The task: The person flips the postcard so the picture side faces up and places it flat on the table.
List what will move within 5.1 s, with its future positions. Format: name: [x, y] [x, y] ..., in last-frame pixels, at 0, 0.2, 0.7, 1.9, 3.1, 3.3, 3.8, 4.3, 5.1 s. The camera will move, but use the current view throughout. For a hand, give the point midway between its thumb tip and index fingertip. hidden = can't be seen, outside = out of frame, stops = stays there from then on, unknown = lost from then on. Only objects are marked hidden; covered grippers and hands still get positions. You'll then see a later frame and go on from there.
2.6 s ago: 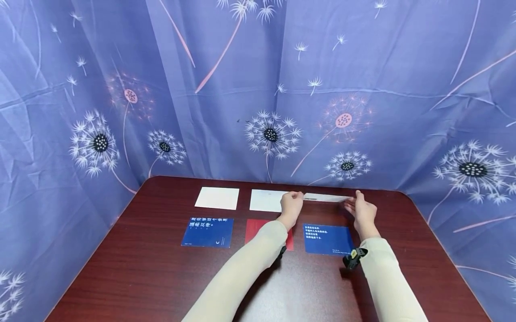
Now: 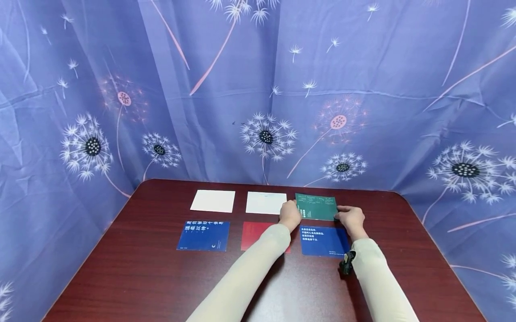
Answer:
left hand: [300, 209] [300, 211] [300, 206] [257, 186] [250, 193] [251, 193] [251, 196] [253, 190] [252, 188]
right hand: [340, 212] [340, 213] [339, 207] [295, 197] [289, 200] [291, 201] [293, 200] [294, 195] [298, 192]

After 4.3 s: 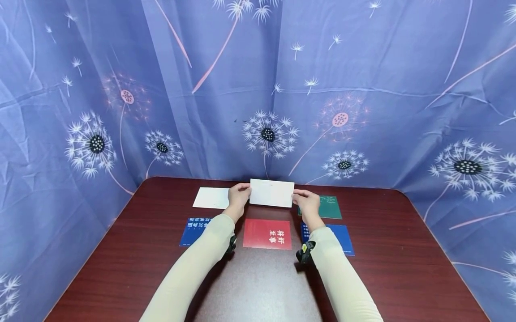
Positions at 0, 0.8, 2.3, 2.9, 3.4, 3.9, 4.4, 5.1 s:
red postcard with white back: [272, 193] [272, 193] [268, 202] stops
left hand: [254, 187] [254, 186] [254, 202] [254, 204] [255, 203] [249, 195] [219, 189] [197, 189]
right hand: [296, 193] [300, 190] [290, 204] [288, 207] [288, 207] [277, 197] [252, 192] [238, 196]

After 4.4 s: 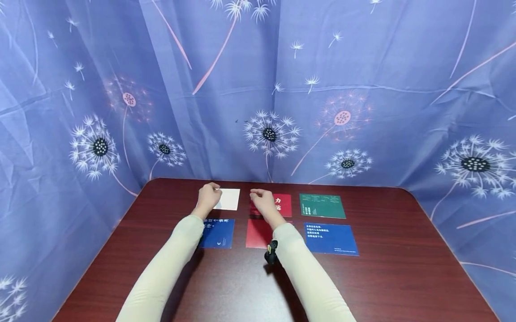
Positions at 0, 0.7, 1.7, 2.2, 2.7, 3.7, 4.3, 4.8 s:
left hand: [222, 189] [200, 190] [201, 194] [204, 190] [202, 187] [203, 190] [206, 196] [206, 199]
right hand: [254, 192] [241, 197] [241, 196] [244, 197] [243, 194] [243, 195] [241, 202] [239, 204]

